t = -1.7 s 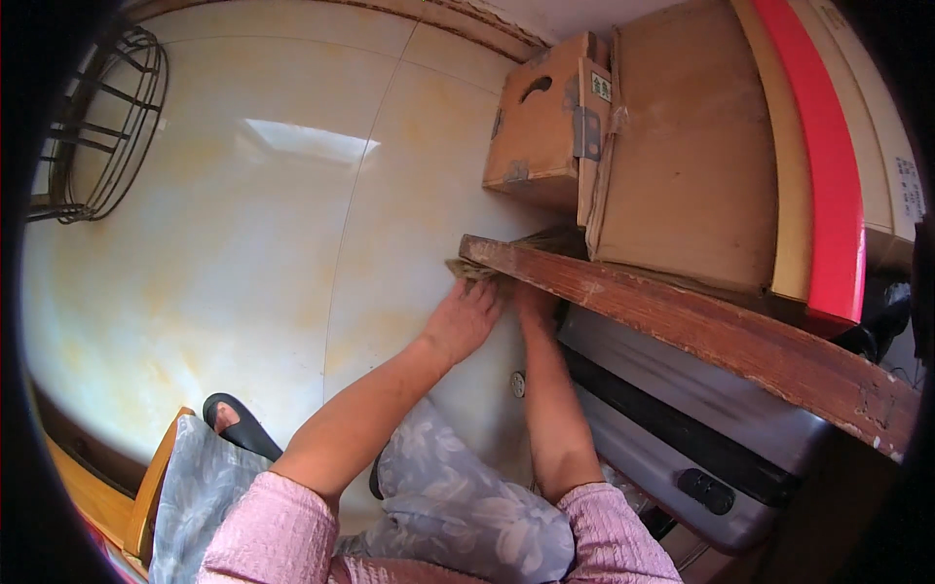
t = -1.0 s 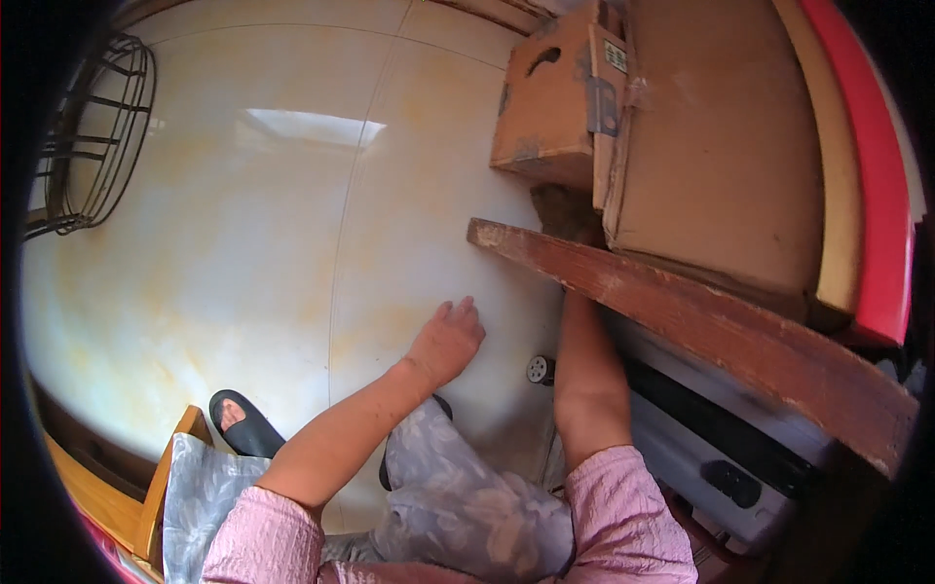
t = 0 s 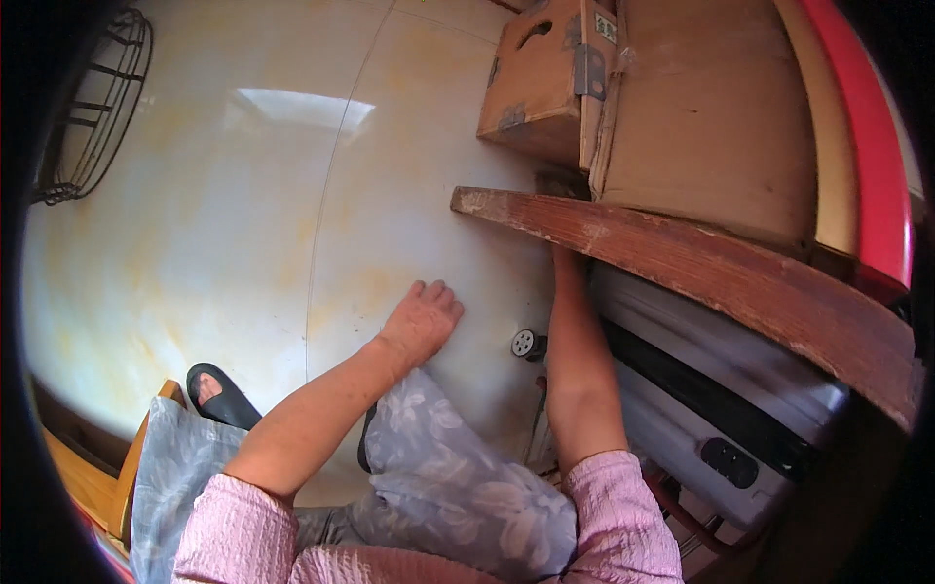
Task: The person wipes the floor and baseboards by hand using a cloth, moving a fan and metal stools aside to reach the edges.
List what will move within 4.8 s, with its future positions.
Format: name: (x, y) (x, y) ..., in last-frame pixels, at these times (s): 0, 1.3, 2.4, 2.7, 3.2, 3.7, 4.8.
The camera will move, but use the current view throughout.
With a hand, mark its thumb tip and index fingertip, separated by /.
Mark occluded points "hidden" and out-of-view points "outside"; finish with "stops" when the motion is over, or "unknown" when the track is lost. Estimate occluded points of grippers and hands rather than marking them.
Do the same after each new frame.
olive-green cleaning cloth: (561, 187) (353, 274) (486, 282) (517, 252) (328, 361) (298, 130) (305, 277)
left hand: (437, 325)/(447, 312) (368, 343)/(393, 306) (475, 317)/(495, 304) (495, 288)/(512, 270) (307, 362)/(322, 351) (267, 195)/(285, 156) (300, 307)/(308, 291)
right hand: (558, 205)/(578, 200) (399, 325)/(383, 300) (494, 316)/(501, 292) (498, 286)/(525, 267) (357, 360)/(342, 339) (327, 195)/(324, 145) (334, 324)/(301, 283)

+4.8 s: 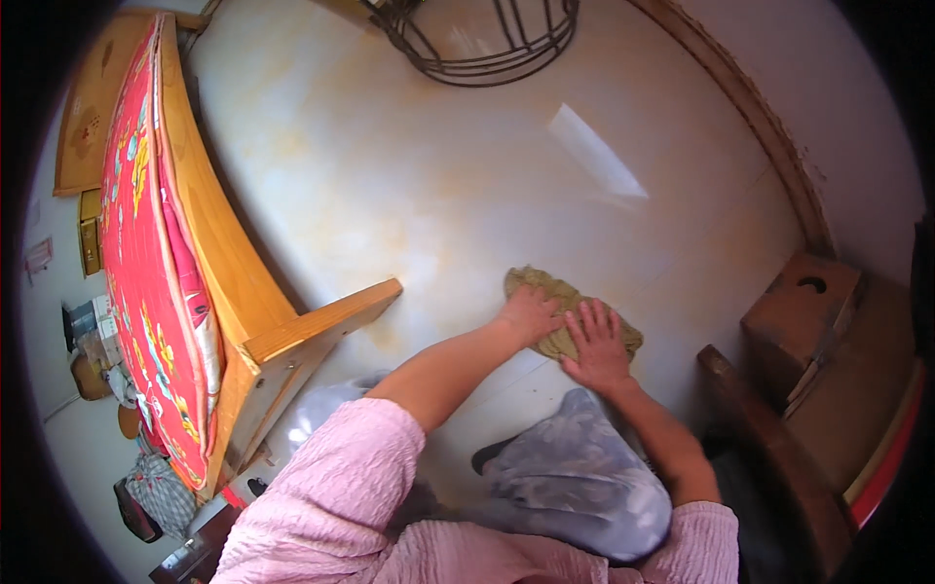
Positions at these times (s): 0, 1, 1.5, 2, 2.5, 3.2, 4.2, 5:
olive-green cleaning cloth: (570, 310) (488, 373) (610, 188) (527, 284) (481, 414) (535, 403) (449, 459) (682, 394)
left hand: (547, 324)/(558, 318) (471, 363)/(472, 350) (563, 206)/(593, 188) (485, 296)/(506, 280) (467, 398)/(481, 400) (502, 402)/(529, 405) (433, 454)/(445, 456) (646, 405)/(670, 405)
right hand: (564, 357)/(570, 314) (505, 365)/(504, 349) (619, 236)/(628, 206) (533, 331)/(533, 303) (496, 438)/(501, 417) (506, 433)/(534, 414) (482, 465)/(480, 453) (672, 409)/(700, 414)

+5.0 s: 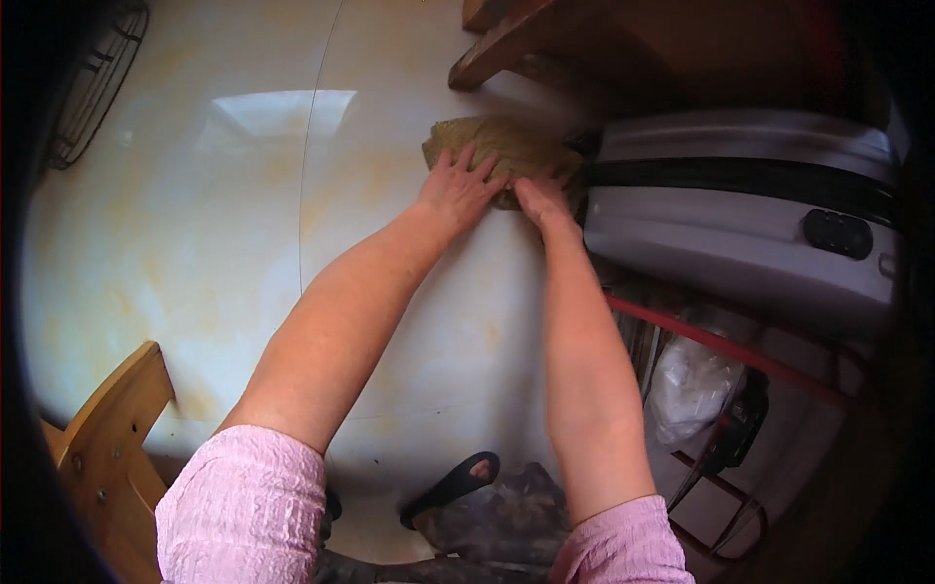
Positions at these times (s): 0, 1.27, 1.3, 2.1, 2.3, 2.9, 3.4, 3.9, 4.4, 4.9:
olive-green cleaning cloth: (505, 156) (529, 343) (528, 352) (483, 293) (470, 275) (520, 306) (543, 404) (379, 412) (465, 289) (489, 222)
left hand: (479, 200)/(505, 177) (508, 376)/(533, 364) (503, 385)/(528, 373) (441, 317)/(473, 308) (424, 308)/(455, 293) (486, 350)/(509, 328) (511, 425)/(526, 416) (350, 428)/(364, 428) (436, 304)/(455, 295) (433, 244)/(460, 225)
right hand: (512, 178)/(551, 160) (535, 366)/(564, 353) (530, 374)/(559, 364) (498, 323)/(516, 298) (476, 315)/(487, 287) (535, 334)/(551, 310) (540, 420)/(562, 415) (387, 421)/(403, 412) (491, 329)/(501, 302) (517, 246)/(531, 214)

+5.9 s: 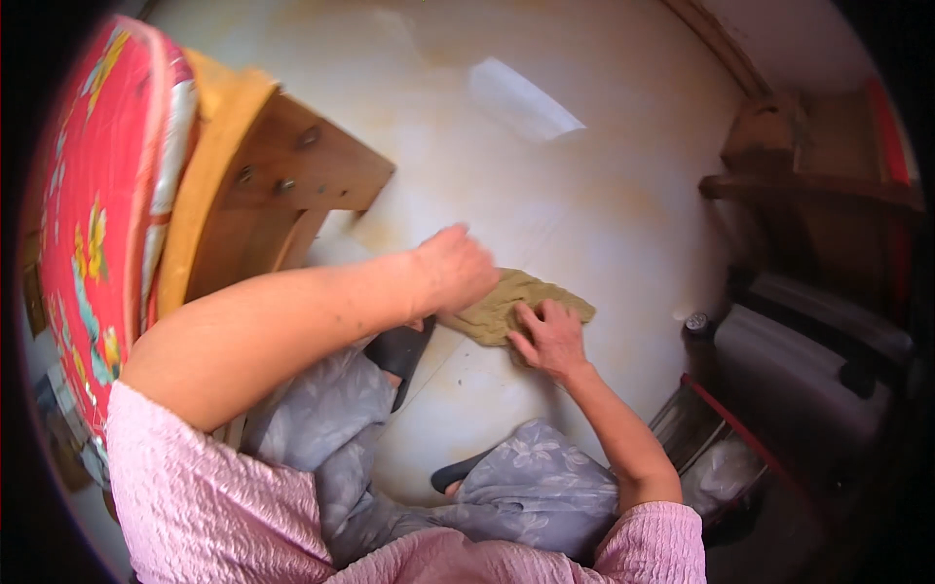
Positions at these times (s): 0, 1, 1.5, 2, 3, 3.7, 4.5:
olive-green cleaning cloth: (508, 304) (499, 302) (501, 304) (366, 379) (405, 248) (355, 388) (417, 379)
left hand: (460, 289)/(460, 285) (216, 382)/(234, 334) (218, 371)/(231, 341) (345, 384)/(357, 369) (389, 246)/(377, 210) (349, 402)/(341, 392) (395, 394)/(402, 381)
right hand: (511, 337)/(519, 310) (490, 323)/(481, 291) (485, 321)/(484, 283) (342, 412)/(335, 381) (394, 287)/(406, 244) (379, 411)/(362, 399) (447, 403)/(427, 386)

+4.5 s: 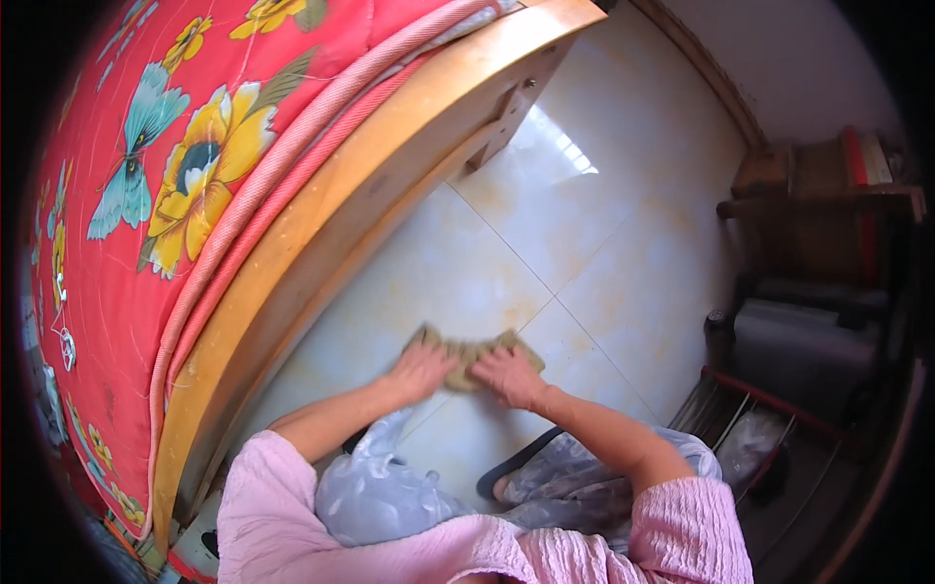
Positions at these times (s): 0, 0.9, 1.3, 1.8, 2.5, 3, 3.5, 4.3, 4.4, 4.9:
olive-green cleaning cloth: (467, 359) (573, 305) (525, 325) (511, 337) (479, 375) (559, 406) (619, 374) (573, 375) (596, 328) (454, 433)
left hand: (442, 374)/(451, 360) (536, 307)/(549, 303) (476, 319)/(497, 320) (470, 309)/(496, 301) (447, 362)/(464, 358) (543, 392)/(546, 387) (594, 377)/(617, 369) (561, 351)/(571, 349) (575, 316)/(586, 315) (435, 425)/(443, 425)
right hand: (494, 388)/(477, 368) (591, 332)/(581, 307) (542, 353)/(531, 327) (485, 381)/(509, 344) (463, 414)/(477, 389) (572, 432)/(574, 410) (600, 421)/(620, 410) (571, 407)/(584, 388) (585, 376)/(601, 358) (476, 460)/(471, 439)

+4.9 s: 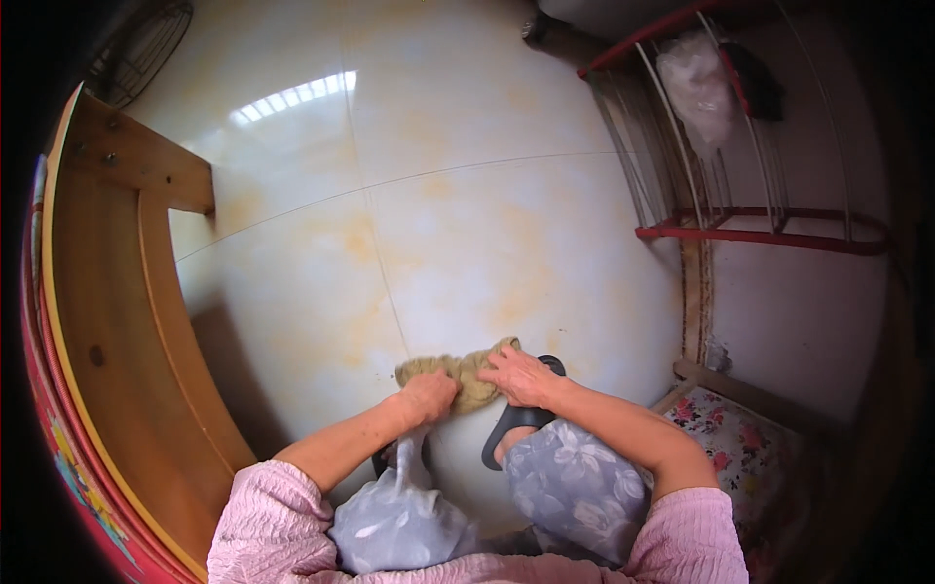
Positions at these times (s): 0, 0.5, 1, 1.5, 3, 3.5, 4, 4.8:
olive-green cleaning cloth: (465, 377) (550, 266) (510, 316) (459, 375) (590, 249) (640, 343) (590, 388) (555, 388)
left hand: (444, 389)/(451, 380) (517, 283)/(533, 271) (476, 326)/(475, 317) (439, 389)/(442, 383) (551, 280)/(570, 256) (610, 364)/(621, 348) (570, 388)/(585, 377) (535, 400)/(538, 398)
right hand: (508, 375)/(483, 365) (567, 325)/(571, 290) (484, 430)/(471, 399) (505, 385)/(486, 368) (600, 282)/(609, 261) (638, 373)/(654, 355) (570, 407)/(594, 396) (546, 425)/(562, 412)

